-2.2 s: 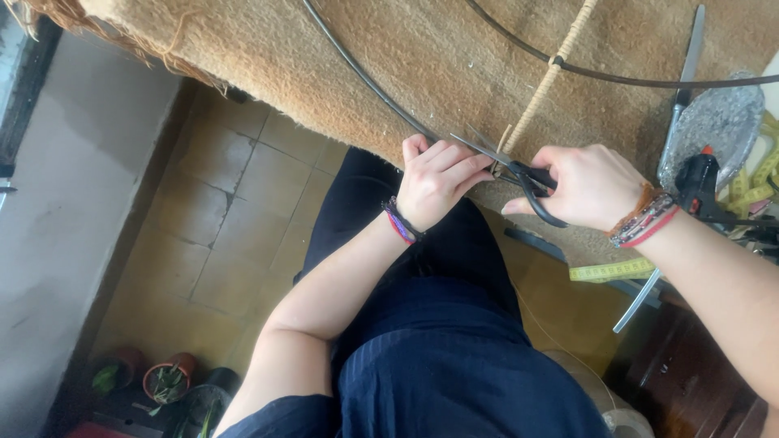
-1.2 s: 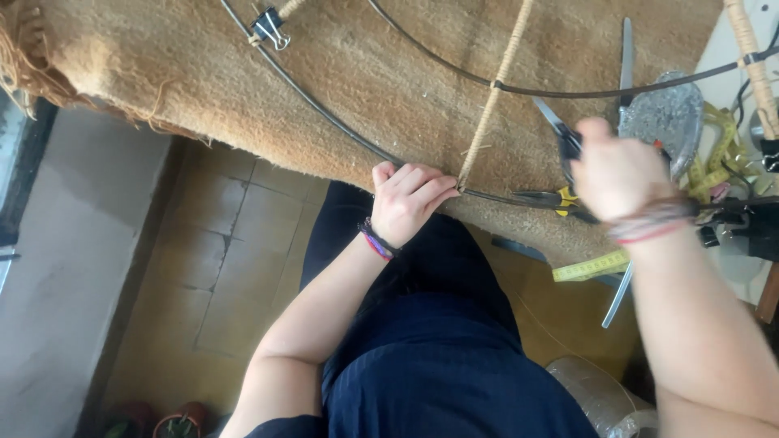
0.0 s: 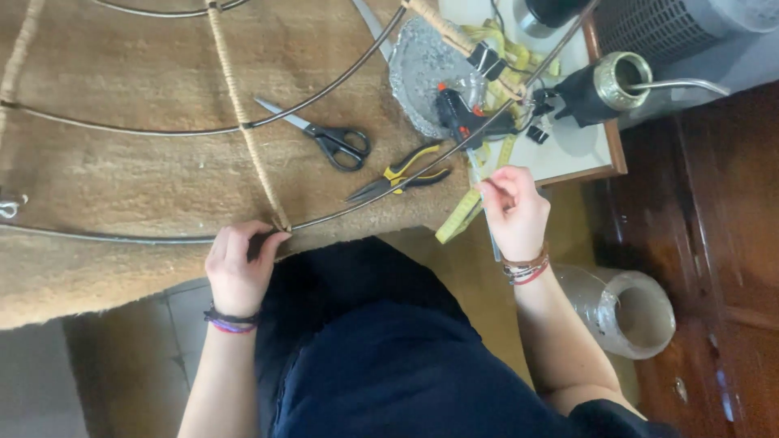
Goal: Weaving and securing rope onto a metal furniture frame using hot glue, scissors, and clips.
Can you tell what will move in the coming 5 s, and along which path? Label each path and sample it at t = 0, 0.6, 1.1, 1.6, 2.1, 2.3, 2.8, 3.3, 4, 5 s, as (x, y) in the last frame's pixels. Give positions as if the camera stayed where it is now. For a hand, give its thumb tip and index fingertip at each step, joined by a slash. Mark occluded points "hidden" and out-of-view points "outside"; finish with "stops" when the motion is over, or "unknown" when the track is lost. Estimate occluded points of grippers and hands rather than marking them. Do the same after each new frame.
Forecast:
yellow and black needle-nose pliers: (397, 179) (397, 179) (395, 179) (422, 225) (322, 142) (237, 87) (186, 37) (110, 22) (301, 179) (285, 205)
left hand: (285, 230)/(264, 229) (286, 228)/(263, 228) (282, 234)/(261, 233) (273, 236)/(250, 237) (272, 235)/(252, 225) (273, 234)/(251, 227) (261, 235)/(240, 229) (205, 236)/(185, 234) (216, 234)/(183, 231) (204, 244)/(185, 228)
right hand: (486, 183)/(496, 177) (544, 125)/(557, 116) (426, 197)/(395, 156) (439, 212)/(440, 207) (325, 142)/(316, 120) (260, 115)/(264, 112) (210, 102)/(190, 81) (133, 83)/(113, 70) (316, 176)/(305, 161) (297, 192)/(299, 190)

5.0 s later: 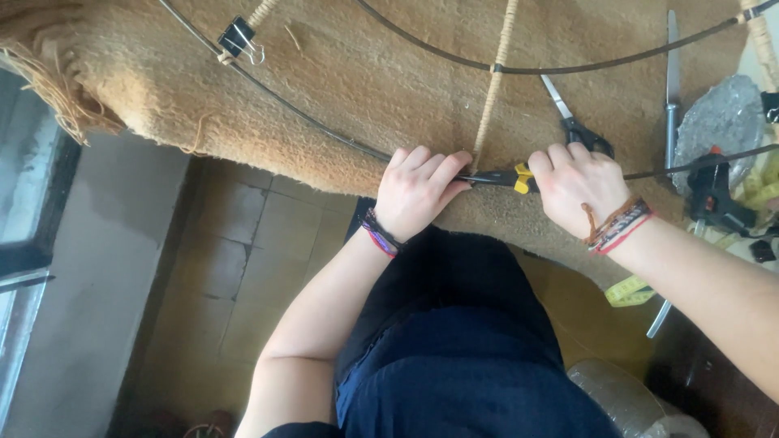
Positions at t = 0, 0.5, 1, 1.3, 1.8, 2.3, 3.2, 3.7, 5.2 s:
yellow and black needle-nose pliers: (522, 179) (520, 180) (515, 176) (514, 174) (511, 169) (516, 167) (590, 207) stops
black hot glue gun: (711, 189) (711, 189) (711, 189) (711, 189) (711, 189) (711, 189) (711, 189) outside (542, 124)
left hand: (474, 183)/(465, 160) (478, 183)/(474, 164) (479, 182)/(480, 161) (480, 181)/(483, 163) (483, 180)/(487, 161) (483, 181)/(479, 147) (486, 174)/(478, 179) (490, 173)/(478, 178) (469, 162)/(482, 172)
right hand: (547, 173)/(548, 172) (545, 172)/(548, 173) (540, 178)/(542, 170) (542, 177)/(543, 170) (540, 173)/(539, 161) (549, 172)/(546, 160) (717, 233)/(741, 198) (766, 210)/outside (569, 183)/(558, 166)

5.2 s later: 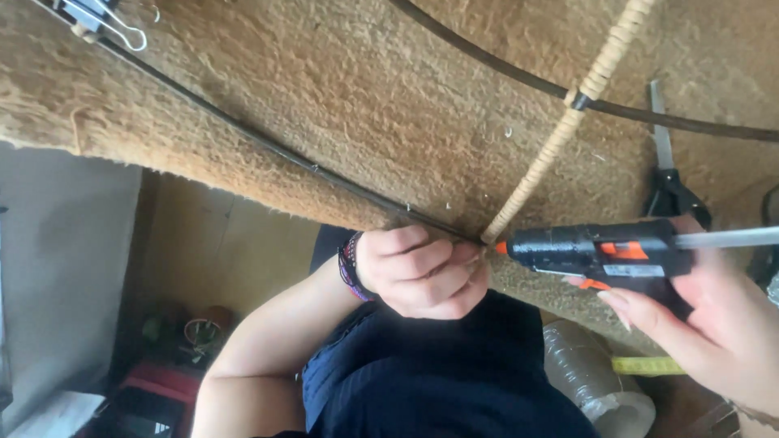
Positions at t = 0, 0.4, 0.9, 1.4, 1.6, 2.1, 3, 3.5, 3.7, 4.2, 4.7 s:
black hot glue gun: (602, 253) (591, 258) (592, 255) (594, 259) (594, 262) (604, 271) (606, 278) (642, 307) (719, 375) outside outside
left hand: (468, 265)/(485, 274) (457, 244)/(479, 264) (454, 246)/(470, 267) (443, 241)/(451, 265) (449, 229)/(447, 261) (454, 223)/(448, 263) (459, 224)/(448, 259) (466, 239)/(443, 263) (479, 263)/(465, 261) (497, 257)/(459, 261) (496, 264)/(467, 247)
right hand: (613, 292)/(607, 254) (599, 295)/(615, 246) (596, 288)/(607, 260) (601, 290)/(608, 258) (604, 295)/(611, 262) (612, 301)/(617, 267) (615, 308)/(618, 264) (641, 334)/(648, 277) (705, 394)/(688, 353) outside (647, 378)/(634, 351)

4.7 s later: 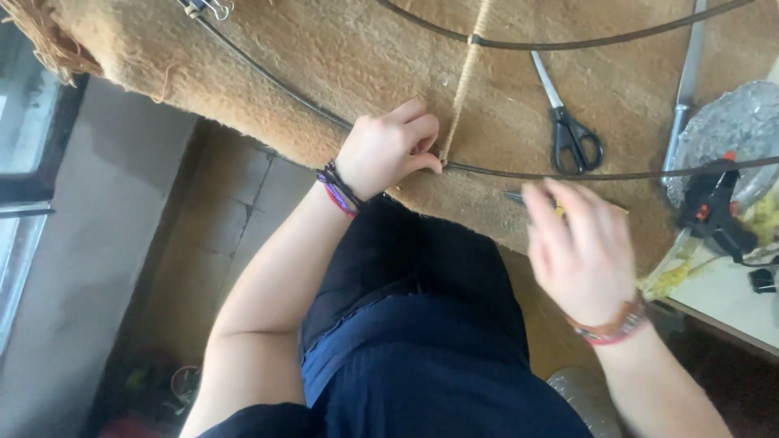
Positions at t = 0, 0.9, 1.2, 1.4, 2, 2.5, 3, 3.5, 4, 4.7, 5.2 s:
black binder clip: (763, 280) (763, 280) (763, 280) (763, 280) (763, 280) (763, 280) (763, 280) (763, 280) (621, 243) (479, 138) (469, 148)
left hand: (445, 169)/(421, 146) (417, 137)/(426, 144) (432, 149)/(428, 120) (442, 139)/(437, 118) (453, 146)/(436, 141) (454, 146)/(437, 140) (452, 148)/(440, 136) (449, 142)/(434, 135) (455, 141)/(445, 131) (439, 126)/(435, 120) (437, 162)/(424, 136)
right hand: (552, 217)/(536, 191) (467, 180)/(435, 155) (466, 178)/(434, 149) (468, 178)/(436, 152) (468, 186)/(436, 155) (471, 182)/(437, 153) (526, 224)/(517, 206) (776, 280)/outside (635, 263)/(647, 264) (482, 155)/(483, 132) (473, 161)/(477, 145)

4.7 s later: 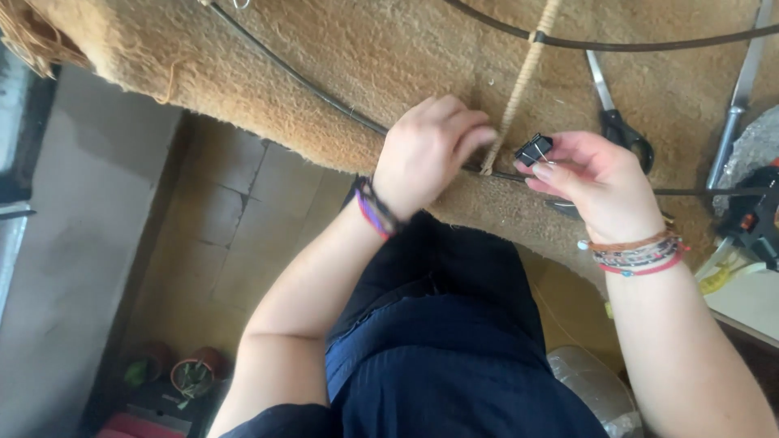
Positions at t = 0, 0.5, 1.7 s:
black binder clip: (533, 151) (514, 158) (514, 181)
left hand: (497, 142)/(488, 132) (484, 176)/(472, 148) (456, 154)/(479, 155)
right hand: (538, 171)/(537, 144) (521, 173)/(523, 154) (524, 197)/(518, 169)

